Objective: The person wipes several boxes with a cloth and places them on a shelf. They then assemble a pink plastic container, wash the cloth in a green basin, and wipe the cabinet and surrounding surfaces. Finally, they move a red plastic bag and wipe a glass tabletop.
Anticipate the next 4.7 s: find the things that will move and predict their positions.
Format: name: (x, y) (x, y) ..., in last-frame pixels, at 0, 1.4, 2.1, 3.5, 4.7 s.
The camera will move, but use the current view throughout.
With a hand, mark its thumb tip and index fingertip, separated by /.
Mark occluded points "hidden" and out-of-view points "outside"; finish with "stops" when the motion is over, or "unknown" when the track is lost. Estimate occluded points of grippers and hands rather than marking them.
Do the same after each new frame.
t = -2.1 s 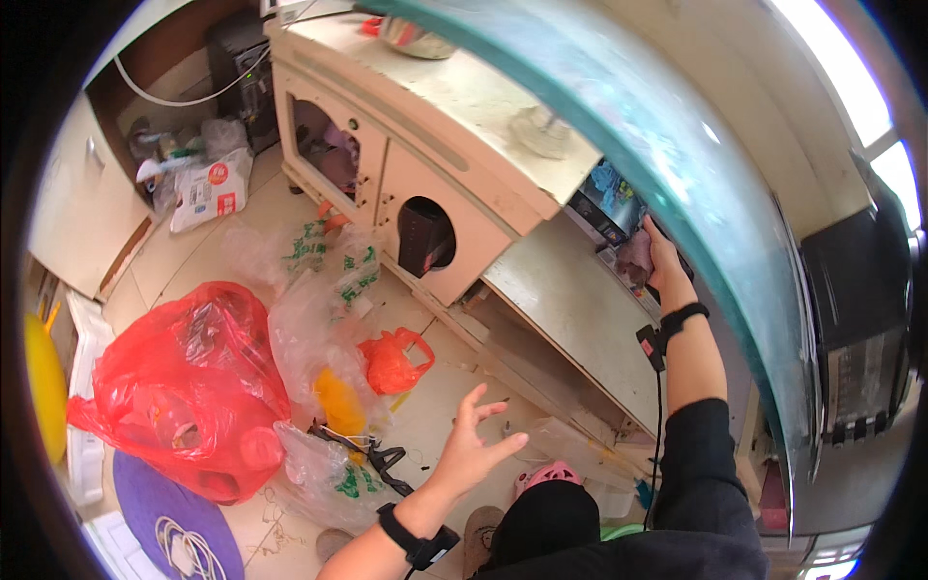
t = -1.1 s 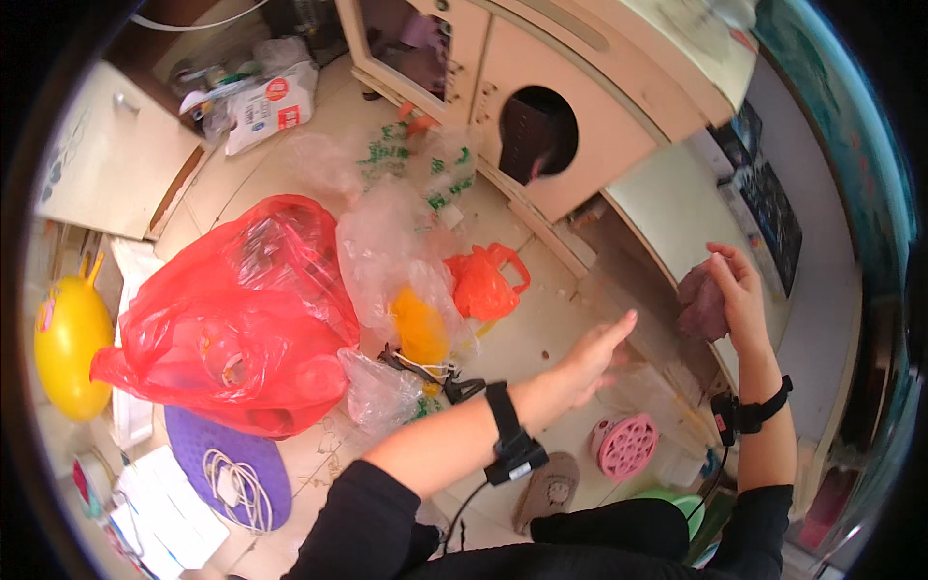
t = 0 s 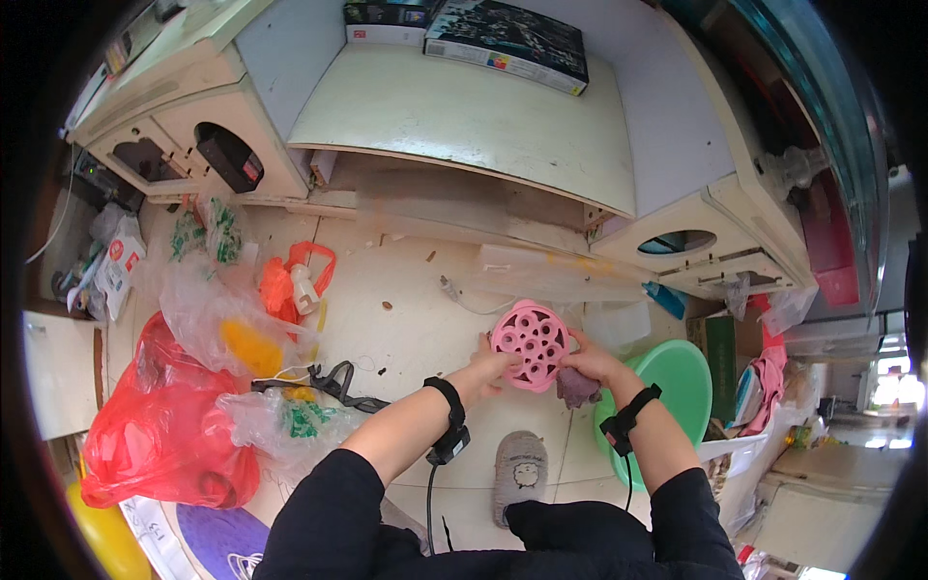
purple cloth: (577, 386) hidden hidden (555, 388) (555, 388)
pink egg cooker base with cord: (531, 345) (389, 262) (345, 263) (351, 270) (445, 318)
left hand: (522, 358)/(489, 333) (319, 276)/(369, 256) (326, 284)/(279, 240) (326, 290)/(325, 260) (412, 327)/(419, 310)
right hand: (557, 365)/(562, 335) (466, 331)/(464, 301) (500, 382)/(498, 376) (468, 400)/(457, 382) (465, 382)/(460, 370)

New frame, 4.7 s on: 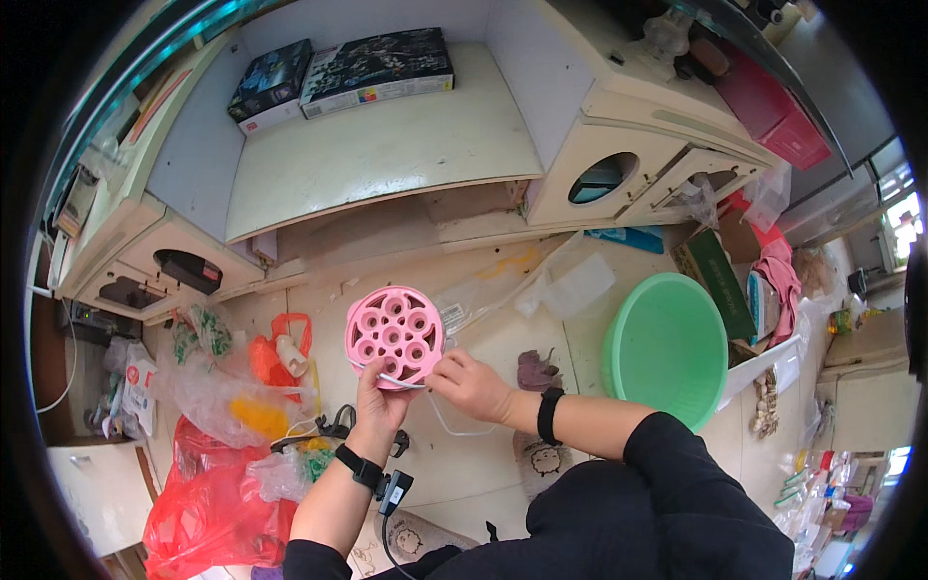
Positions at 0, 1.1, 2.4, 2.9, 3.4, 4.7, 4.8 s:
pink egg cooker base with cord: (394, 338) (425, 369) (414, 368) (425, 370) (422, 371) (336, 195) (332, 195)
clear plastic dome lid: (580, 286) (562, 283) (410, 376) (422, 370) (418, 371) (309, 174) (306, 175)
left hand: (378, 356)/(388, 339) (399, 379)/(387, 374) (346, 361)/(377, 355) (394, 385)/(388, 403) (392, 382)/(386, 375) (257, 182)/(297, 190) (255, 185)/(293, 188)
right hand: (442, 391)/(431, 380) (572, 332)/(585, 322) (461, 384)/(463, 365) (465, 328)/(461, 341) (448, 344)/(453, 337) (362, 120)/(358, 155) (360, 120)/(356, 154)

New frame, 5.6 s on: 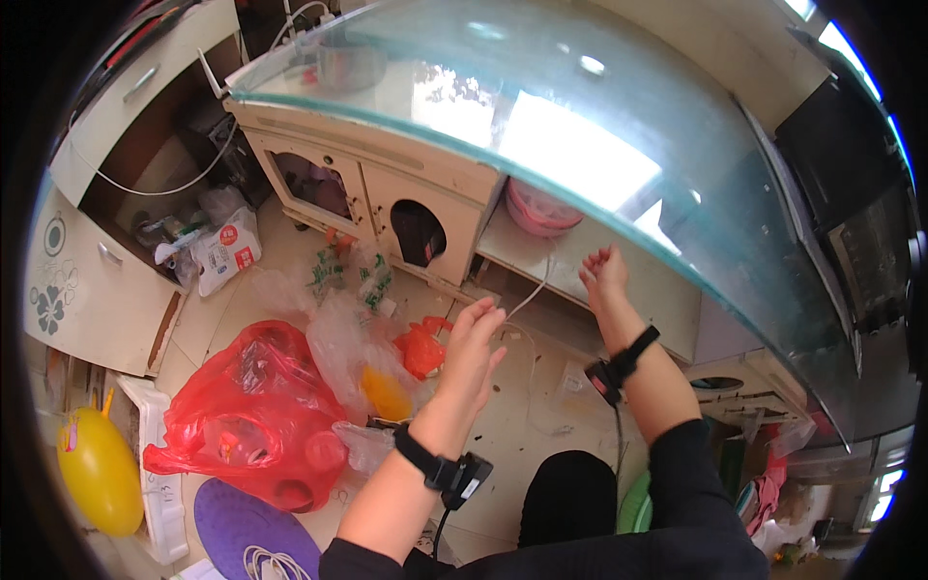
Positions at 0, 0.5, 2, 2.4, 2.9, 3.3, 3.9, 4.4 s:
left hand: (496, 310)/(489, 299) (485, 335)/(477, 330) (557, 287)/(555, 273) (541, 284)/(533, 269) (528, 284)/(516, 267) (540, 292)/(521, 264) (565, 336)/(548, 314) (560, 349)/(546, 333)
right hand: (595, 246)/(585, 245) (522, 373)/(541, 354) (552, 210)/(554, 210) (623, 148)/(614, 146) (613, 149)/(611, 141) (610, 174)/(602, 164) (603, 469)/(607, 450) (585, 485)/(586, 463)

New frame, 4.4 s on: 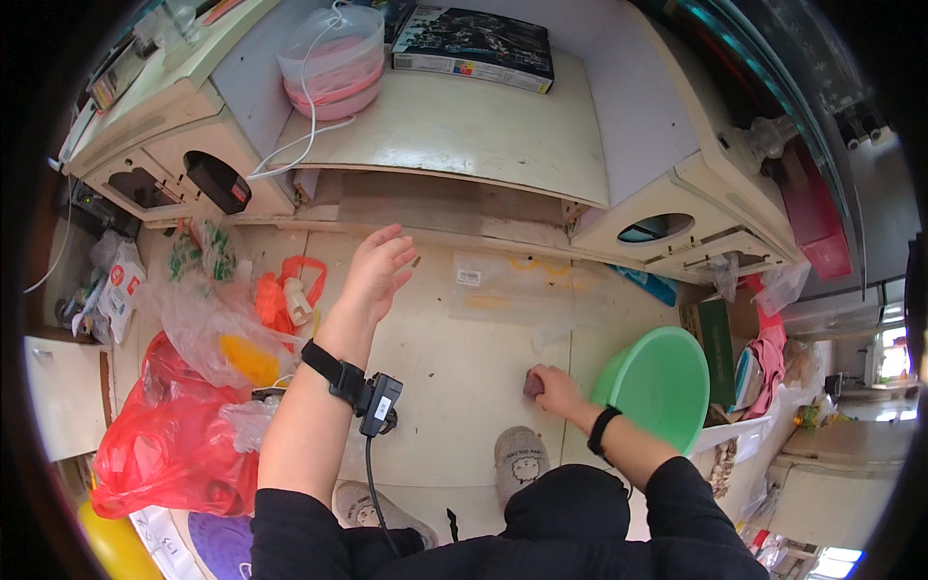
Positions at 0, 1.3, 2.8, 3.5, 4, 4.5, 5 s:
purple cloth: (534, 384) (666, 401) (636, 393) (613, 398) (638, 398) (630, 386) (632, 404)
left hand: (408, 237)/(398, 227) (610, 359)/(601, 350) (628, 389)/(630, 387) (616, 369)/(605, 376) (630, 389)/(633, 389) (631, 368)/(607, 368) (620, 382)/(618, 377)
right hand: (534, 398)/(528, 370) (671, 410)/(680, 395) (634, 406)/(636, 399) (609, 405)/(611, 386) (638, 394)/(640, 387) (619, 405)/(618, 381) (636, 409)/(635, 398)

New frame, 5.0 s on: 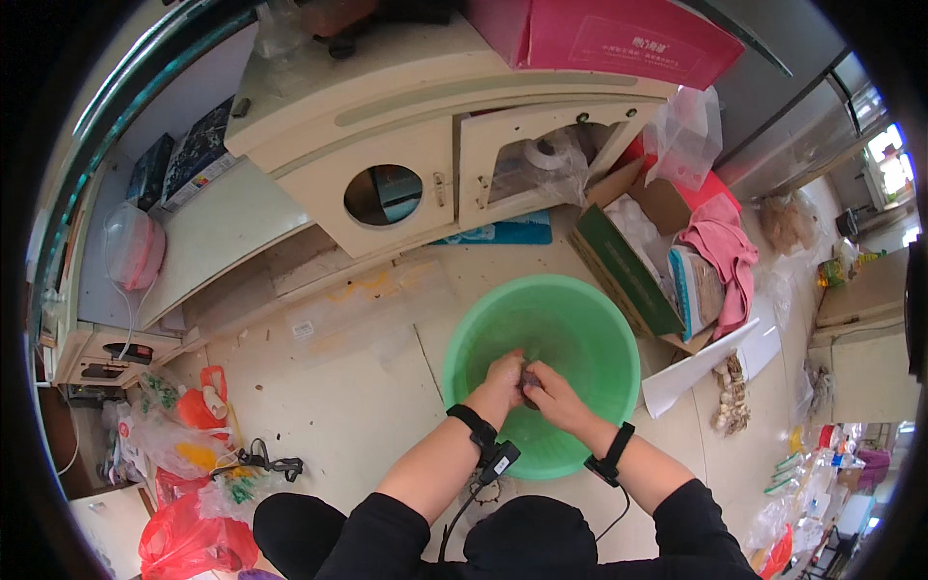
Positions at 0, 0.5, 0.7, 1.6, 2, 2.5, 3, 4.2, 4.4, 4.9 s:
purple cloth: (529, 383) (533, 356) (528, 358) (533, 366) (527, 372) (515, 375) (526, 365) (565, 367) (564, 368) (559, 373)
left hand: (522, 357)/(523, 350) (500, 341)/(511, 358) unknown
right hand: (529, 390)/(525, 376) (542, 370)/(535, 345) (538, 379)/(530, 351) (545, 360)/(545, 346) (541, 383)/(534, 359) (512, 391)/(515, 379) (547, 374)/(544, 354) (568, 358)/(565, 361) (575, 352)/(563, 354) (581, 363)/(564, 365)

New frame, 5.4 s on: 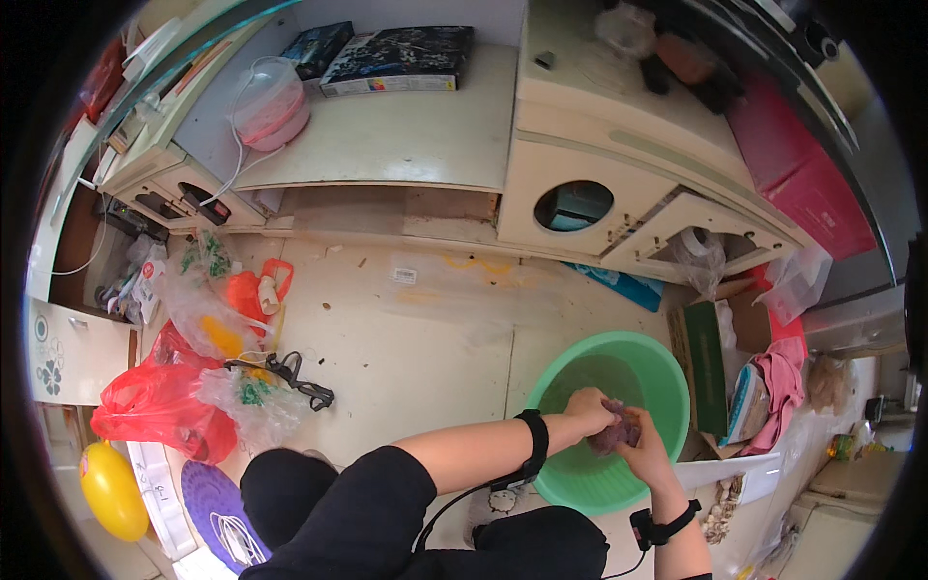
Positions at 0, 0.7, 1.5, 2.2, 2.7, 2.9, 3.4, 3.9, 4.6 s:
purple cloth: (615, 428) (438, 312) (522, 147) (303, 223) (313, 281) (307, 289) (286, 274) (347, 283) (486, 208)
rectangular glass panel: (349, 216) (349, 216) (349, 216) (349, 216) (367, 216) (391, 219) (359, 290) (285, 325) (285, 325)
left hand: (615, 421)/(607, 409) (415, 238)/(450, 247) (299, 231)/(319, 233) (290, 264)/(309, 255) (299, 273)/(312, 264) (293, 278)/(306, 271) (268, 263)/(285, 250) (315, 273)/(341, 271) (311, 281)/(331, 281)
right hand: (614, 447)/(621, 413) (412, 286)/(405, 295) (492, 160)/(524, 133) (307, 227)/(297, 207) (408, 227)/(420, 225) (439, 219)/(460, 221) (407, 292)/(413, 283) (355, 278)/(363, 266) (463, 220)/(492, 201)

